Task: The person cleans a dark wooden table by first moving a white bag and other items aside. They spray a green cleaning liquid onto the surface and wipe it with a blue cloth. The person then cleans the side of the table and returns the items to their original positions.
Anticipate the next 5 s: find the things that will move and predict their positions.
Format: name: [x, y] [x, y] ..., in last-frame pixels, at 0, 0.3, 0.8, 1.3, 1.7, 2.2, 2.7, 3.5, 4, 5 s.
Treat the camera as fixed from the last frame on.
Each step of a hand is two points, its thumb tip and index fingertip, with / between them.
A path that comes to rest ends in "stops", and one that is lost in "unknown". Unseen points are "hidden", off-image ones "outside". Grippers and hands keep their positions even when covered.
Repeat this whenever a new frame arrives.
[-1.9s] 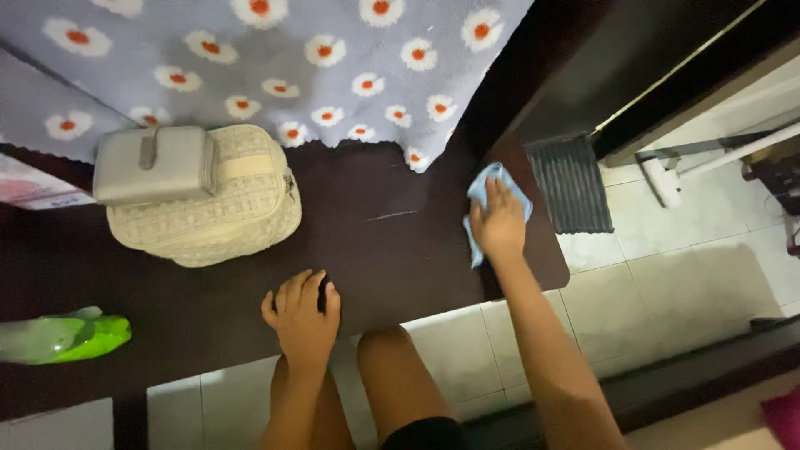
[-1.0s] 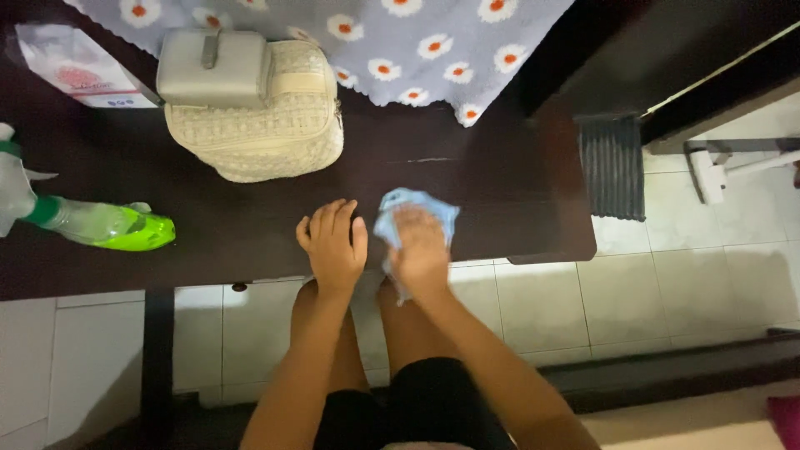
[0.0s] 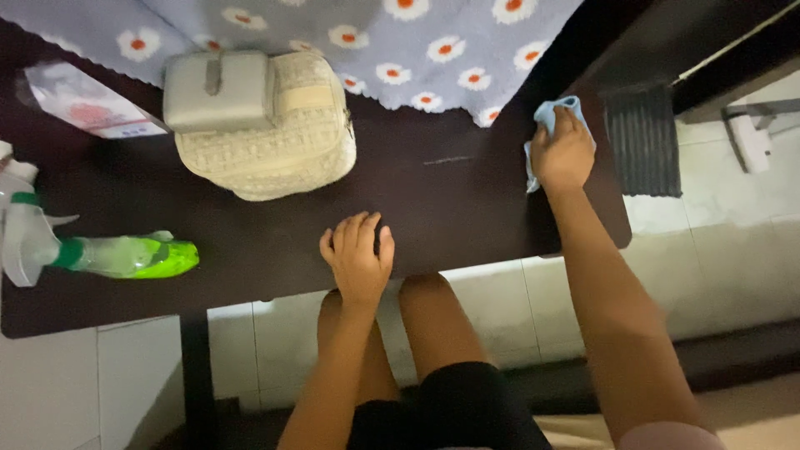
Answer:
blue cloth: [559, 131] [559, 184] [430, 225] [572, 214] [482, 182] [289, 270] [567, 201] [399, 211] [303, 165] [303, 165]
left hand: [387, 228]/[378, 217] [385, 227]/[377, 217] [388, 228]/[379, 217] [386, 230]/[377, 219] [370, 245]/[369, 227] [247, 337]/[235, 327] [272, 350]/[256, 338] [356, 359]/[356, 335] outside outside
right hand: [540, 131]/[557, 108] [530, 186]/[546, 158] [407, 246]/[410, 210] [547, 219]/[559, 191] [455, 197]/[466, 168] [283, 306]/[268, 269] [543, 207]/[556, 184] [393, 226]/[376, 181] outside outside

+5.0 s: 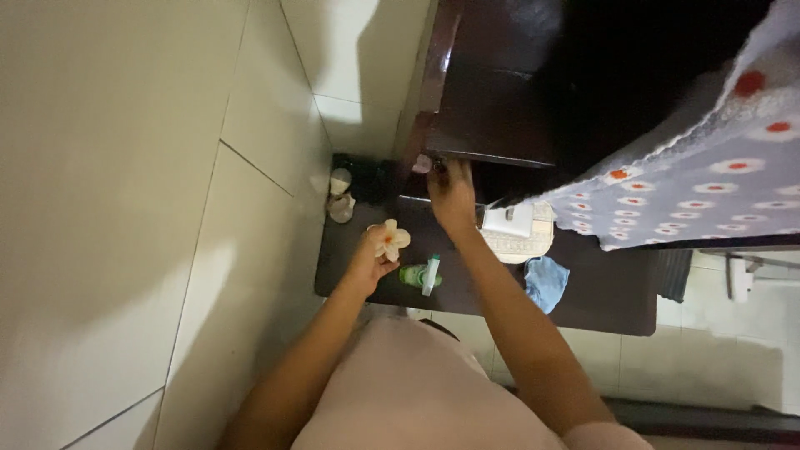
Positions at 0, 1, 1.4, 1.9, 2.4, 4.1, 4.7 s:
spray bottle of green cleaner: [421, 275] [421, 275] [421, 275] [421, 275] [421, 275] [421, 275] [364, 244]
white flower hair clip: [391, 239] [389, 265] [384, 279] [380, 273] [379, 272] hidden [363, 207]
small pink case: [422, 164] [381, 253] [374, 267] [369, 261] [369, 258] [348, 257] [288, 205]
left hand: [384, 223]/[388, 234] [381, 254]/[384, 252] [368, 258]/[379, 268] [359, 252]/[371, 263] [359, 247]/[369, 254] [364, 250]/[363, 247] [359, 244]/[346, 227]
right hand: [424, 178]/[429, 163] [428, 177]/[433, 165] [447, 173]/[448, 176] [447, 155]/[448, 149] [463, 186]/[455, 181] [453, 261]/[447, 246] [374, 210]/[380, 217]

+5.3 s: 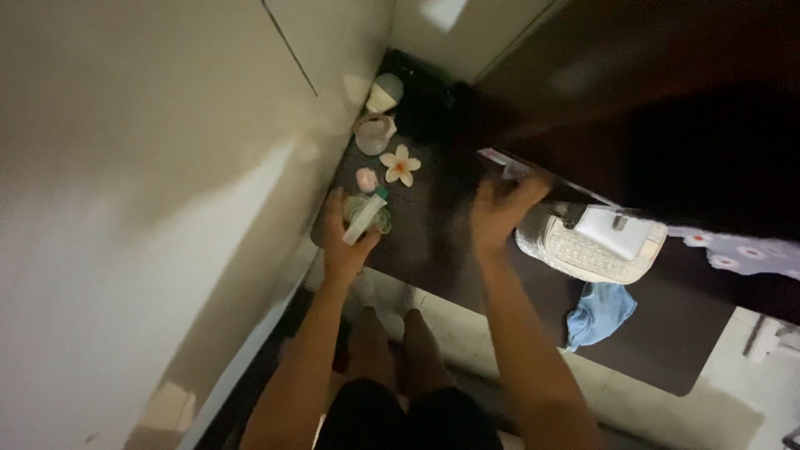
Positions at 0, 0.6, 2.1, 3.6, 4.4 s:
blue cloth: [600, 314] [600, 314] [600, 314] [508, 336] [627, 442]
spray bottle of green cleaner: [366, 215] [362, 215] [362, 215] [439, 375] [562, 439]
white plastic pack with red print: [502, 161] [441, 253] [425, 287] [405, 167] [405, 167]
left hand: [380, 226]/[340, 191] [440, 278]/[403, 235] [408, 321]/[372, 271] [462, 384]/[460, 356] outside/[588, 447]
right hand: [485, 177]/[513, 166] [465, 253]/[470, 237] [436, 307]/[450, 267] [522, 325]/[502, 312] [688, 435]/[613, 376]

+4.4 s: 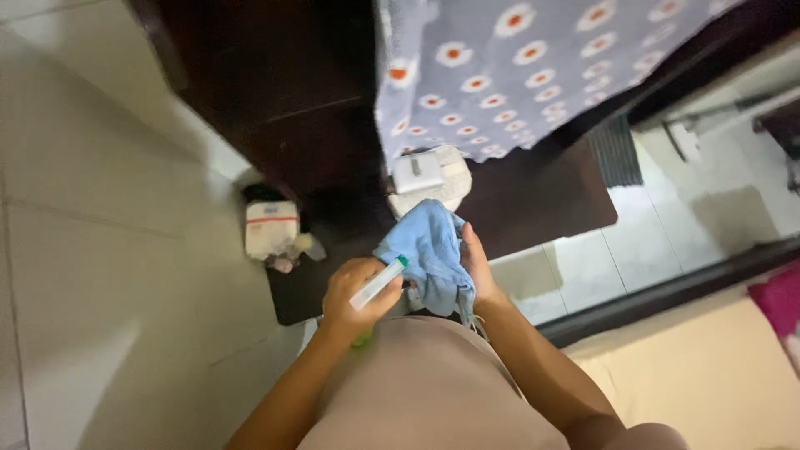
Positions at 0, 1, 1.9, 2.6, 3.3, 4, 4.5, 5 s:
blue cloth: [429, 256] [415, 260] [290, 189] [294, 198] [335, 206] [314, 220] [309, 198] [320, 189]
spray bottle of green cleaner: [372, 294] [340, 275] [307, 265] stops
left hand: [402, 282]/[386, 284] [348, 263]/[340, 258] [312, 259]/[301, 250] [317, 259]/[306, 246] stops
right hand: [472, 215]/[429, 222] [449, 234]/[419, 243] [295, 190]/[298, 177] [303, 203]/[299, 187] [331, 209]/[341, 196] [331, 245]/[321, 227] [310, 214]/[307, 197] [324, 197]/[329, 181]

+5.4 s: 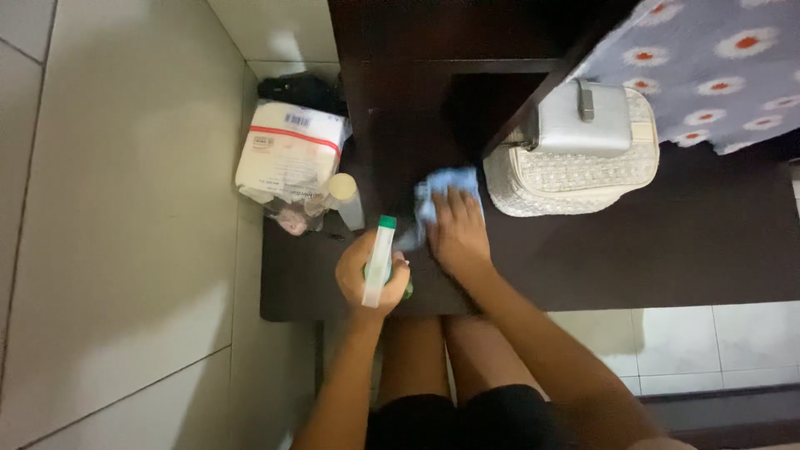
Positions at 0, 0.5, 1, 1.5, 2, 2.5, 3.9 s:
blue cloth: [446, 198] [402, 159] [406, 142] [449, 179] [420, 155] [426, 191] [533, 266]
spray bottle of green cleaner: [382, 265] [389, 264] [387, 263] [395, 265] [396, 256] [395, 271] [716, 299]
left hand: [399, 253]/[390, 236] [397, 256]/[387, 236] [394, 256]/[387, 240] [402, 252]/[393, 236] [398, 243]/[389, 225] [398, 244]/[378, 229] [406, 309]/[395, 286]
right hand: [431, 220]/[435, 188] [388, 187]/[388, 161] [395, 166]/[395, 140] [434, 197]/[445, 173] [410, 175]/[415, 148] [415, 227]/[415, 195] [657, 285]/[706, 279]

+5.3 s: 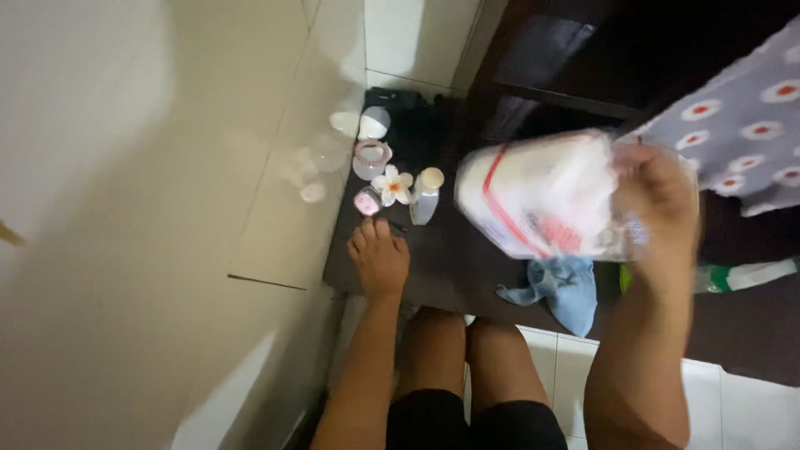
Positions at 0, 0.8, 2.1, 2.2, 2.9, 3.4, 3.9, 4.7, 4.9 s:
white plastic pack with red print: [544, 198] [472, 246] [462, 270] [465, 269] [487, 241] [502, 143] [506, 137] stops
small clear bottle with cream cap: [426, 195] [426, 195] [426, 195] [426, 195] [426, 195] [426, 195] [426, 195] [540, 186] [541, 184]
left hand: [394, 240]/[383, 228] [447, 278]/[433, 237] [447, 282]/[433, 241] [451, 284]/[436, 240] [453, 276]/[435, 227] [451, 267]/[435, 233] [447, 262]/[434, 232] stops
right hand: [606, 185]/[606, 157] [499, 270]/[514, 239] [494, 260]/[495, 244] [506, 249]/[506, 242] [501, 262]/[521, 237] [510, 165]/[537, 155] [505, 175]/[553, 153] [521, 201]/[546, 199] [527, 203]/[550, 203]

